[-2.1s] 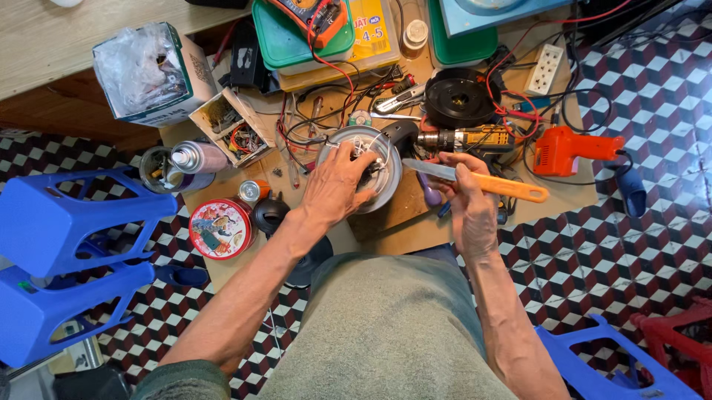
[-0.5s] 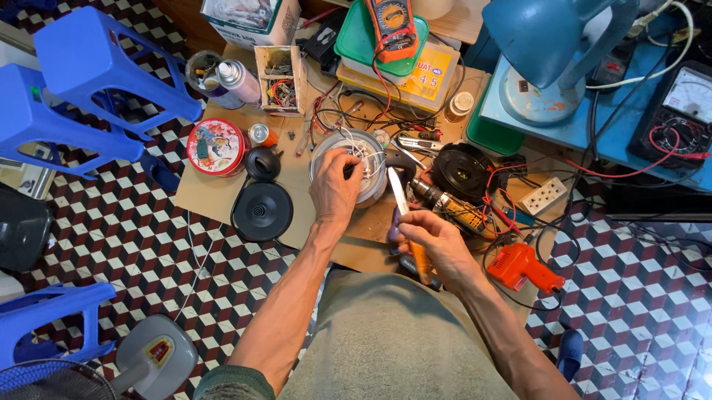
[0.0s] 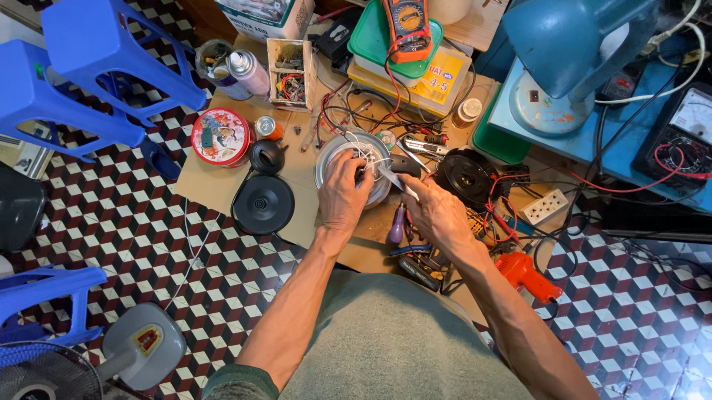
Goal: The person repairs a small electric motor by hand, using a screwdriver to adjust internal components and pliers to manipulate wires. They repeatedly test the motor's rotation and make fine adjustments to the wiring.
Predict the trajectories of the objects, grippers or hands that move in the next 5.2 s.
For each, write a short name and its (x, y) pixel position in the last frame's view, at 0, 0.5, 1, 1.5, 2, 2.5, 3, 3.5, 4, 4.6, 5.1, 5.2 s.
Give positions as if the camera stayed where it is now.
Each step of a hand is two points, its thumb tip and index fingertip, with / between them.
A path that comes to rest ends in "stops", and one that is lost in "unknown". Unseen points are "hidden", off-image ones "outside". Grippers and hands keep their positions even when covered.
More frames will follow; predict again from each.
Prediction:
knife with orange handle: (412, 194) (403, 190) (397, 202) (399, 196) (401, 192) (400, 196) (397, 198) (397, 197) (399, 192) (401, 195) stops
right hand: (403, 196)/(401, 173) (401, 195)/(398, 174) (389, 202)/(403, 173) (390, 198)/(397, 176) (394, 195)/(402, 159) (392, 198)/(408, 163) (388, 199)/(409, 164) (387, 198)/(403, 165) (388, 194)/(395, 164) (390, 198)/(404, 165) stops

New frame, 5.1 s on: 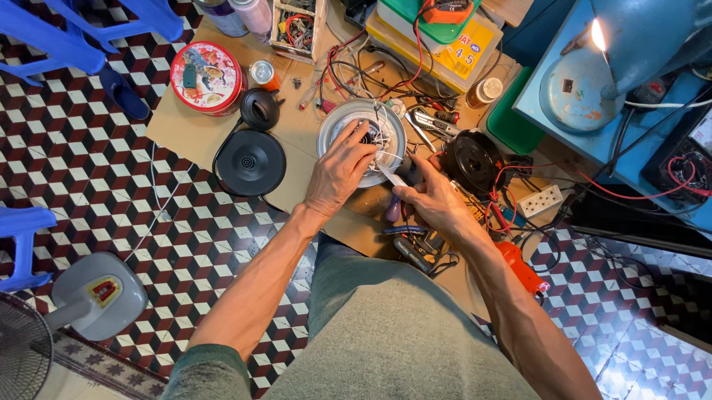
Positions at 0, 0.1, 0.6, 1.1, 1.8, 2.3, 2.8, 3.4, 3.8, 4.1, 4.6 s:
steel electric kettle with black handle and exposed wiring: (363, 143) (363, 144) (357, 158) (361, 168) (370, 185) (368, 186) (375, 212) (375, 192) (365, 186) (353, 180) (348, 176)
knife with orange handle: (406, 189) (406, 190) (434, 204) (435, 218) (414, 191) (383, 124) stops
left hand: (371, 157)/(371, 148) (372, 159)/(371, 150) (367, 167)/(367, 157) (367, 183)/(369, 167) (379, 194)/(362, 176) (331, 156)/(330, 162) (357, 172)/(359, 169) (371, 170)/(363, 160) (370, 188)/(361, 172) (366, 192)/(359, 174) (357, 218)/(366, 171)
right hand: (397, 191)/(413, 157) (395, 192)/(411, 157) (427, 192)/(413, 188) (424, 197)/(422, 196) (419, 181)/(429, 164) (400, 204)/(411, 181) (414, 196)/(415, 185) (383, 198)/(387, 197) (385, 208)/(386, 210) (380, 211)/(382, 212) (382, 204)/(388, 211)

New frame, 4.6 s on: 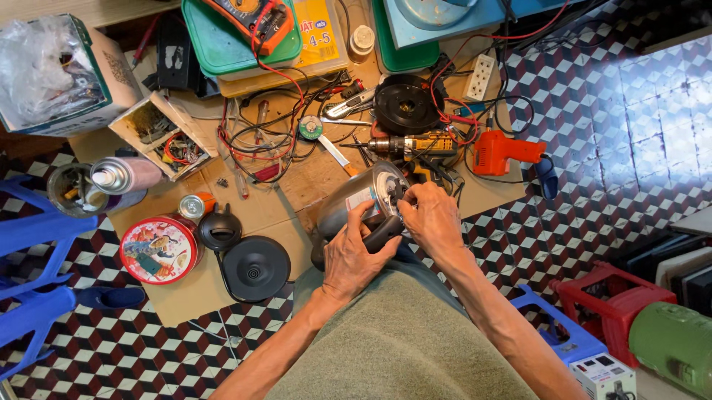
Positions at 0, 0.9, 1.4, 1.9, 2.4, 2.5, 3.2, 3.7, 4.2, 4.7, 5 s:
steel electric kettle with black handle and exposed wiring: (358, 211) (373, 181) (373, 178) (368, 175) stops
left hand: (398, 241)/(370, 200) (411, 211)/(378, 169) (410, 210)/(376, 170) (406, 208)/(374, 169) (406, 207)/(375, 166) (404, 207)/(375, 165) (403, 208)/(374, 164) (402, 206)/(372, 166) stops
right hand: (400, 203)/(408, 201) (391, 162)/(388, 157) (394, 159)/(395, 154) (389, 160)/(392, 154) (388, 159)/(396, 157) (389, 160)/(393, 153) (382, 158)/(392, 155) (385, 162)/(389, 157) (384, 161)/(387, 157) stops

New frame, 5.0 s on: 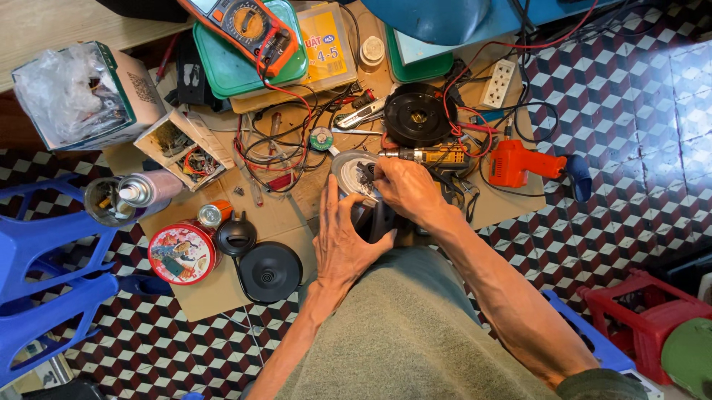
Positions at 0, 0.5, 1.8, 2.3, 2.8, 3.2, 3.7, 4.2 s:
steel electric kettle with black handle and exposed wiring: (360, 198) (360, 200) (332, 211) (336, 214) (343, 207) (341, 203) (354, 201) (339, 199)
left hand: (392, 235)/(359, 195) (392, 238)/(359, 198) (351, 248)/(300, 232) (363, 254)/(313, 235) (372, 253)/(322, 228) (372, 250)/(321, 229) (389, 250)/(339, 231) (384, 240)/(331, 219)
right hand: (377, 181)/(381, 177) (373, 192)/(379, 183) (390, 237)/(385, 220) (475, 204)/(475, 208) (471, 163)/(472, 157) (470, 155)/(468, 145) (481, 147)/(484, 143) (428, 196)/(432, 181)

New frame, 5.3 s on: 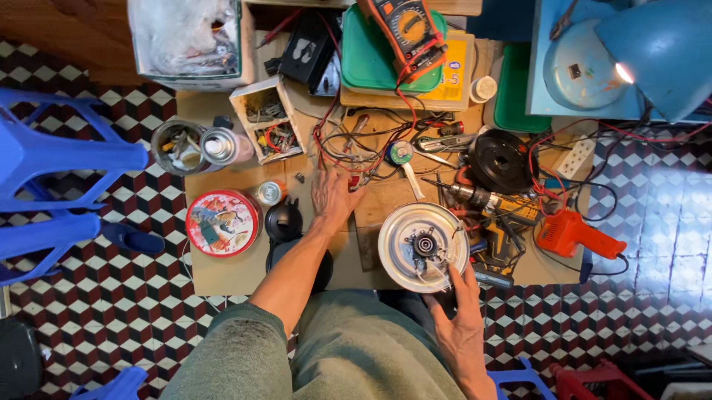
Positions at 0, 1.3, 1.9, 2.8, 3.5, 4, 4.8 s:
steel electric kettle with black handle and exposed wiring: (423, 249) (427, 245) (421, 239) (425, 237) (427, 232) (440, 257) (433, 252)
thin metal screwdriver tool: hidden hidden hidden hidden (537, 187) (544, 277) (479, 298)
left hand: (363, 188)/(348, 180) (409, 258)/(406, 240) (380, 224)/(378, 209) (381, 222)/(379, 207) (392, 225)/(390, 202) (430, 274)/(430, 250) (415, 270)/(405, 232)
right hand: (429, 300)/(452, 262) (438, 294)/(454, 254) (470, 261)/(479, 230) (443, 163)/(442, 162) (569, 202)/(569, 201) (591, 332)/(590, 328) (480, 319)/(481, 287)

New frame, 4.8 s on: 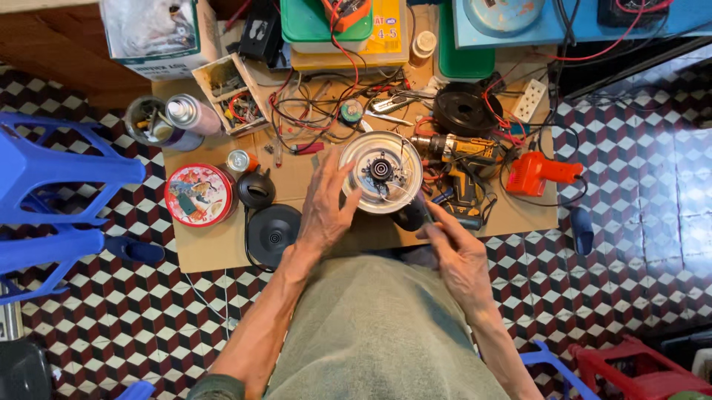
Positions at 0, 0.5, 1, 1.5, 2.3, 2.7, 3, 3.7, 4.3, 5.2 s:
steel electric kettle with black handle and exposed wiring: (380, 174) (389, 165) (396, 153) (395, 145) (396, 148) (391, 150) (385, 158) (382, 152) stops
thin metal screwdriver tool: (428, 213) (434, 204) (422, 183) (423, 162) (421, 169) (414, 172) (407, 174) (405, 170) (405, 170) (401, 165)
left hand: (366, 192)/(353, 158) (402, 204)/(381, 143) (414, 191)/(389, 132) (419, 176)/(386, 125) (418, 183)/(386, 130) (407, 175)/(378, 134) (398, 176)/(365, 140) (400, 180)/(357, 144) stops
right hand: (430, 231)/(430, 205) (440, 214)/(434, 197) (433, 193)/(425, 180) (429, 164)/(422, 158) (428, 168)/(417, 168) (417, 175)/(415, 174) (413, 180)/(410, 176) (408, 174)/(406, 171) (407, 174)/(407, 172) (412, 182)/(403, 162)

